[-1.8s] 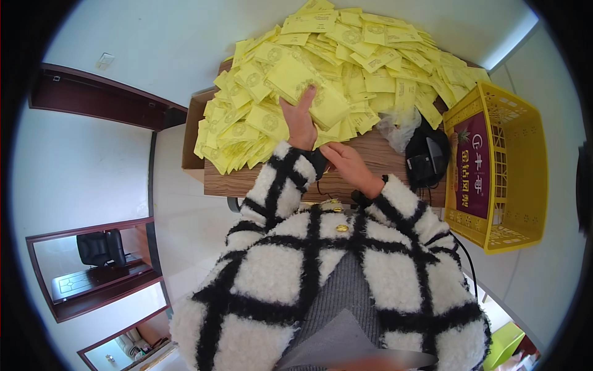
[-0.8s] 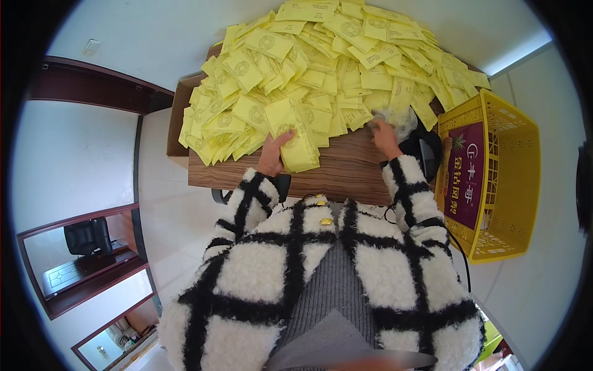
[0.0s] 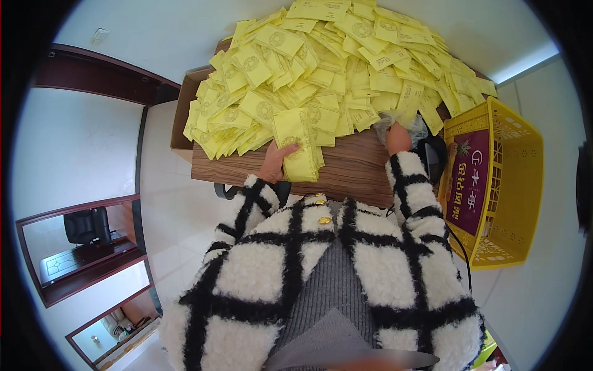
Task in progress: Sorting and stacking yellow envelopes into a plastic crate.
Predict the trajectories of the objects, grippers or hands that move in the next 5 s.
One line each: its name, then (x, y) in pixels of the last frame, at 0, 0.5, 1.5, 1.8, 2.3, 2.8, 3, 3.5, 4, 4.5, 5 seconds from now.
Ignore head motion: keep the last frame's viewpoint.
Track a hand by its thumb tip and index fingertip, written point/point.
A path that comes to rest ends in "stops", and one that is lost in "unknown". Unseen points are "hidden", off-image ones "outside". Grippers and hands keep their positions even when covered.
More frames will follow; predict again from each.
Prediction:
stack of yellow envelopes: (296, 145) (302, 143) (334, 139) (331, 139) (342, 145) (360, 142) (363, 143) (358, 147) (352, 151) (349, 158) (343, 162)
left hand: (297, 145)/(298, 133) (302, 145)/(305, 130) (329, 139)/(341, 125) (325, 138)/(337, 124) (342, 152)/(349, 124) (361, 159)/(355, 126) (368, 160)/(363, 126) (365, 163)/(360, 130) (358, 163)/(349, 132) (354, 157)/(350, 149) (342, 144)/(342, 149)
right hand: (389, 129)/(392, 129) (402, 119)/(405, 121) (361, 118)/(357, 122) (374, 120)/(367, 124) (357, 152)/(354, 145) (366, 160)/(377, 107) (364, 160)/(369, 105) (361, 158)/(363, 128) (356, 159)/(356, 137) (353, 154)/(353, 135) (352, 156)/(352, 139)

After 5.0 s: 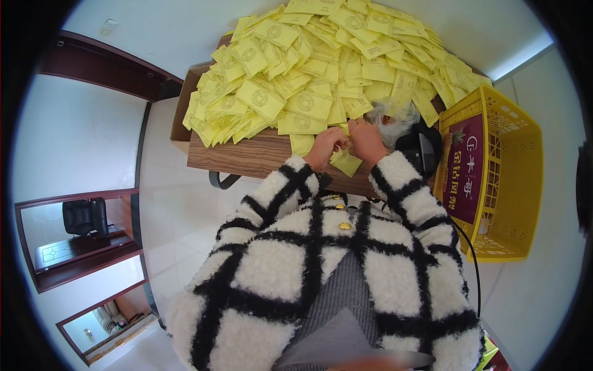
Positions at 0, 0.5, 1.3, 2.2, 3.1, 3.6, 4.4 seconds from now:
stack of yellow envelopes: (345, 153) (343, 153) (352, 118) (353, 139) (355, 147) (349, 150) (346, 149)
left hand: (345, 136)/(345, 140) (341, 131)/(337, 136) (359, 145)/(359, 148) (334, 159)/(327, 154) (347, 152)/(349, 135) (342, 156)/(345, 134) (344, 159)/(346, 136)
right hand: (354, 146)/(354, 129) (353, 156)/(352, 138) (359, 118)/(369, 111) (361, 148)/(375, 137) (360, 157)/(364, 137) (352, 147)/(348, 124) (350, 144)/(350, 142)

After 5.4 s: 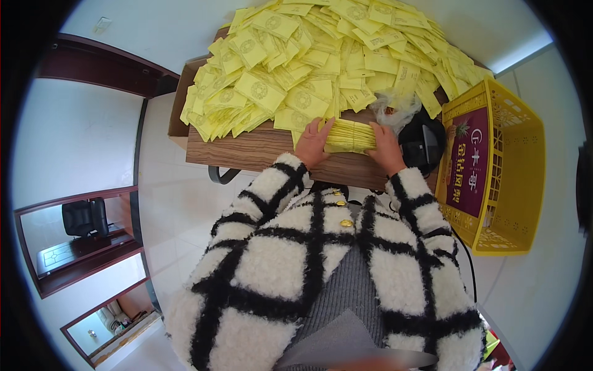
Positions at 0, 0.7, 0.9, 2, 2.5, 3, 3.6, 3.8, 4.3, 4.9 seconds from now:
stack of yellow envelopes: (351, 136) (357, 135) (356, 136) (353, 132) (344, 133) (344, 131) (359, 125) (361, 122) (367, 142) (365, 143)
thin rubber band: (353, 136) (351, 135) (352, 136) (349, 130) (348, 127) (345, 129) (360, 124) (359, 128) (364, 141) (362, 142)
left hand: (329, 152)/(333, 117) (342, 145)/(348, 123) (345, 151)/(349, 114) (351, 142)/(345, 120) (336, 118)/(352, 122) (334, 116)/(352, 118) (353, 121)/(357, 112) (359, 140)/(350, 106) (350, 154)/(363, 124) (351, 154)/(362, 120)
right hand: (370, 149)/(373, 123) (363, 151)/(384, 125) (374, 133)/(380, 127) (391, 124)/(380, 120) (361, 133)/(362, 130) (366, 133)/(368, 130) (370, 111)/(361, 106) (383, 113)/(368, 105) (398, 136)/(394, 130) (384, 135)/(392, 126)

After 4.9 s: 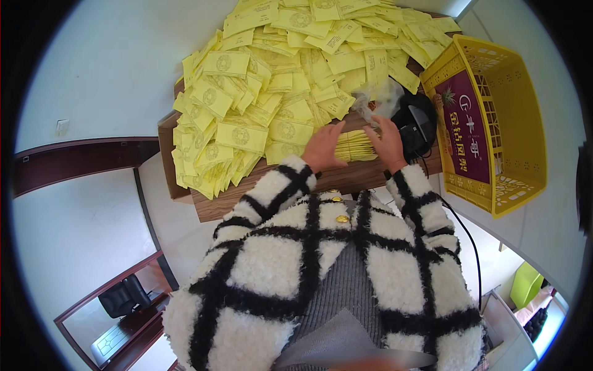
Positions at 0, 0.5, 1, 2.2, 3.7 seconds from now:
stack of yellow envelopes: (353, 146) (350, 146) (350, 121) (474, 126) hidden
thin rubber band: (349, 146) hidden hidden (472, 119) hidden
left hand: (344, 161)/(342, 124) (301, 141)/(298, 127) (303, 140)/(302, 129) (284, 184)/(252, 171) (277, 184)/(266, 172)
right hand: (368, 131)/(372, 119) (355, 158)/(341, 132) (349, 127)/(358, 100) (473, 119)/(469, 112) (461, 57)/(471, 60)

